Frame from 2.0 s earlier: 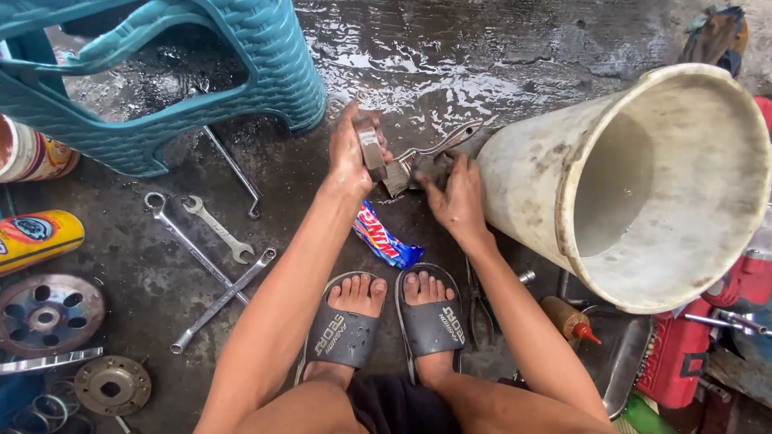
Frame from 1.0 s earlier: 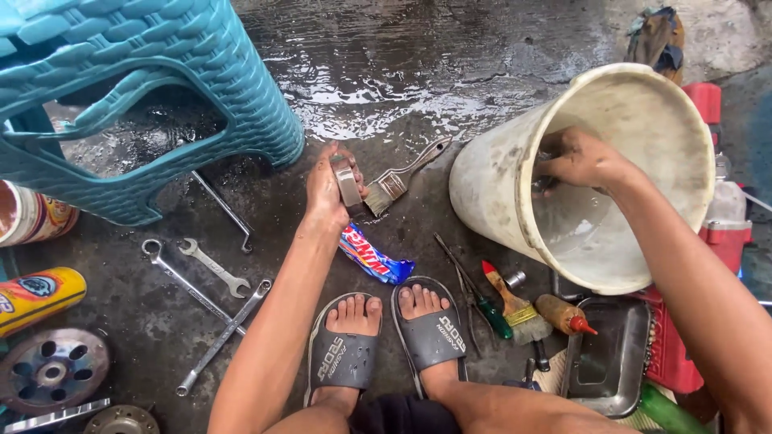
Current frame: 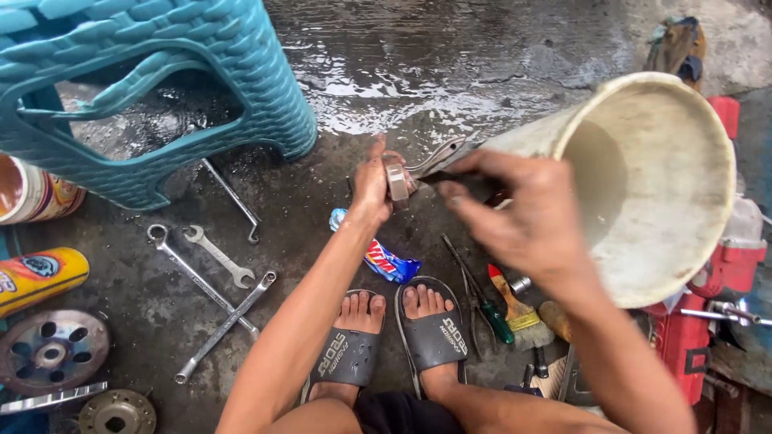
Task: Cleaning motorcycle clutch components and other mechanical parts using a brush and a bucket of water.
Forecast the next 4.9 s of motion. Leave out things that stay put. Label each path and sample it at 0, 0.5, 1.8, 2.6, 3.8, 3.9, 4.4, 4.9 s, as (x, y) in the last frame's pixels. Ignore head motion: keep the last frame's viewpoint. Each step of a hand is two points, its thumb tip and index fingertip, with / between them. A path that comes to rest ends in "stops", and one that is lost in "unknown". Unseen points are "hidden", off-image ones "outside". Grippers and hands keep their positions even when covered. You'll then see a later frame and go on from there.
small folded piece of sandpaper: (464, 181) (405, 193) (411, 201) (412, 178) (411, 186) (413, 195) (411, 190) (407, 180)
left hand: (384, 135)/(402, 159) (370, 135)/(402, 165) (368, 134)/(400, 168) (370, 142)/(389, 158) (369, 137)/(400, 164) (370, 139)/(399, 166) (366, 139)/(397, 170) (361, 136)/(392, 162)
right hand: (438, 189)/(439, 178) (396, 204)/(401, 183) (387, 190)/(402, 193) (392, 173)/(408, 182) (390, 179)/(409, 191) (389, 180)/(411, 192) (391, 179)/(409, 184) (391, 177)/(407, 183)

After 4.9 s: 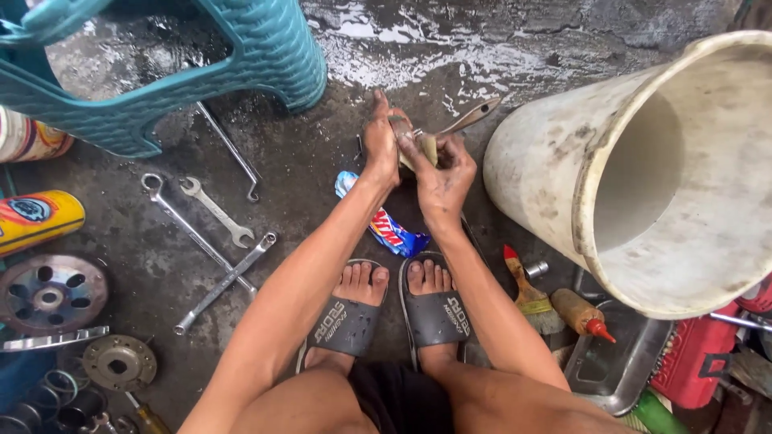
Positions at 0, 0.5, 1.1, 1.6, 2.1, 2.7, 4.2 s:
small folded piece of sandpaper: (423, 149) (428, 159) (433, 161) (432, 160) (436, 147) (433, 145) (429, 164)
left hand: (375, 94)/(409, 127) (374, 99)/(407, 128) (362, 102)/(391, 123) (363, 103)/(396, 122) (372, 96)/(400, 114) (374, 97)/(405, 121) (384, 95)/(417, 134)

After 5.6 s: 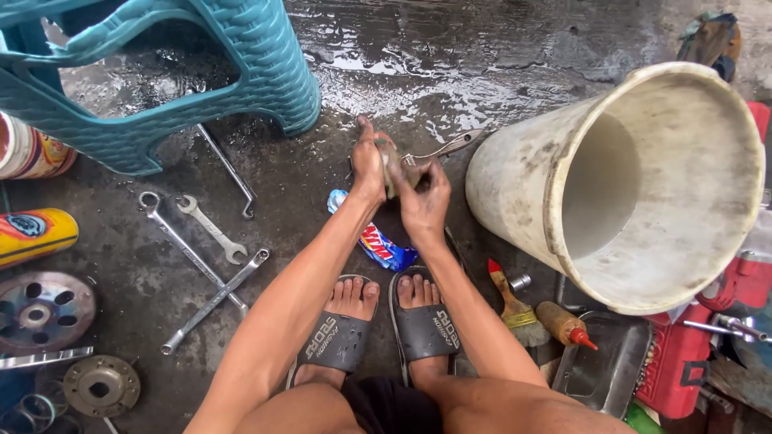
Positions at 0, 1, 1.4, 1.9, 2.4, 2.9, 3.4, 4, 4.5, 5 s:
curved metal clutch shoe: (388, 160) (387, 158) (389, 162) (388, 155) (381, 157) (374, 150) (432, 178) (405, 146) (399, 138) (422, 121)
small folded piece of sandpaper: (410, 176) (406, 176) (408, 164) (407, 173) (420, 196) (411, 219) stops
left hand: (358, 119)/(387, 145) (359, 123)/(386, 141) (358, 117)/(396, 144) (356, 120)/(389, 140) (347, 100)/(383, 123) (348, 94)/(387, 121) (407, 117)/(451, 151) (397, 96)/(411, 116) (417, 134)/(402, 101) (431, 142)/(434, 78)
right hand: (389, 168)/(410, 180) (388, 161)/(410, 173) (393, 154)/(413, 168) (388, 158)/(409, 168) (420, 205)/(417, 199) (569, 257)/(535, 263) (564, 154)/(563, 168) (437, 116)/(439, 152) (627, 79)/(581, 133) (560, 144)/(556, 155)

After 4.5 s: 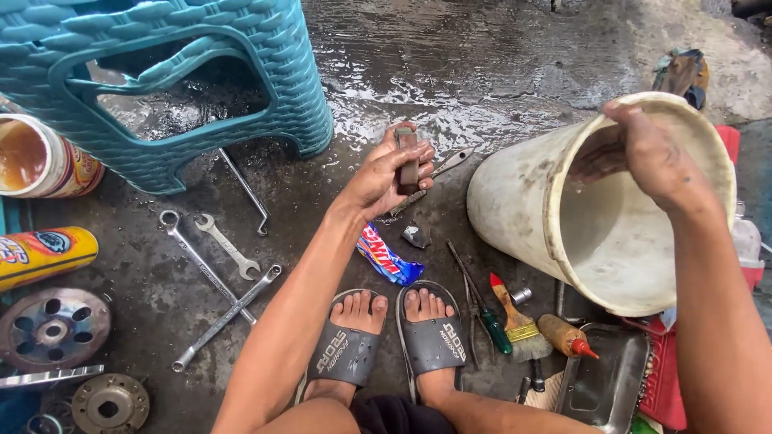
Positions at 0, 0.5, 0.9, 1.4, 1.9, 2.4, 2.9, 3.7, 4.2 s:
curved metal clutch shoe: (408, 159) (431, 143) (449, 142) (416, 147) (427, 160) (429, 165) (441, 173) (407, 197) (418, 185)
left hand: (425, 155)/(409, 126) (440, 162)/(439, 106) (466, 160)/(449, 91) (439, 169)/(419, 87) (417, 137)/(423, 84) (419, 122)/(435, 99) (436, 128)/(453, 137) (417, 178)/(411, 163) (449, 218)/(430, 134)
right hand: (608, 106)/(571, 153) (553, 164)/(549, 173) (540, 79)/(510, 105) (464, 97)/(446, 116) (446, 145)/(441, 152) (425, 186)/(443, 156) (588, 169)/(576, 175) (533, 170)/(530, 172) (588, 146)/(602, 174)

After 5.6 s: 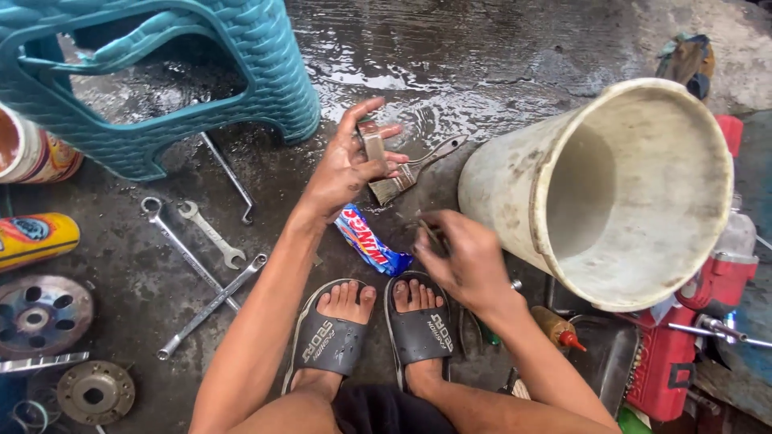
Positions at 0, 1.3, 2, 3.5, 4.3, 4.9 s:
curved metal clutch shoe: (373, 148) (417, 177) (394, 176) (387, 125) (394, 167) (395, 166)
small folded piece of sandpaper: (433, 237) (535, 198) (413, 196) (479, 114) (428, 174) (412, 180)
left hand: (388, 167)/(373, 98) (406, 136)/(420, 134) (389, 137)/(399, 159) (362, 61)/(399, 100) (367, 117)/(405, 148) (364, 123)/(400, 154)
right hand: (437, 234)/(436, 225) (481, 212)/(487, 209) (405, 189)/(417, 183) (469, 116)/outside (412, 169)/(424, 166) (393, 168)/(413, 178)

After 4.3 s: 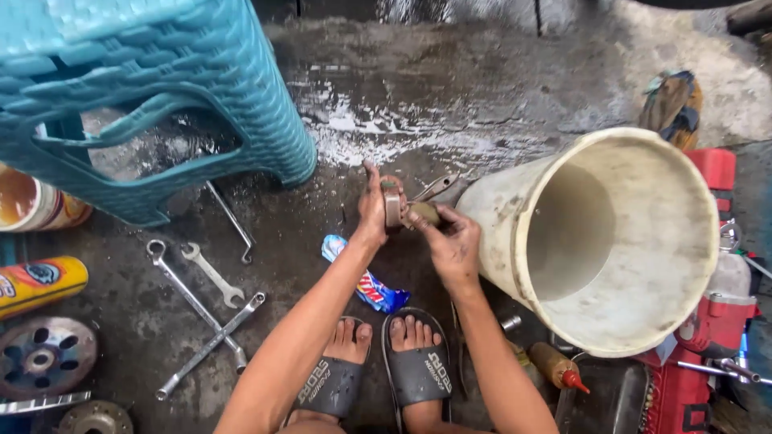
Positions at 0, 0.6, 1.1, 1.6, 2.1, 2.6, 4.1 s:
small folded piece of sandpaper: (423, 215) (409, 219) (403, 215) (409, 229) (407, 212) (408, 214) (406, 220)
right hand: (408, 210)/(419, 206) (390, 208)/(411, 217) (388, 206)/(406, 216) (384, 212)/(405, 222) (386, 202)/(406, 212) stops

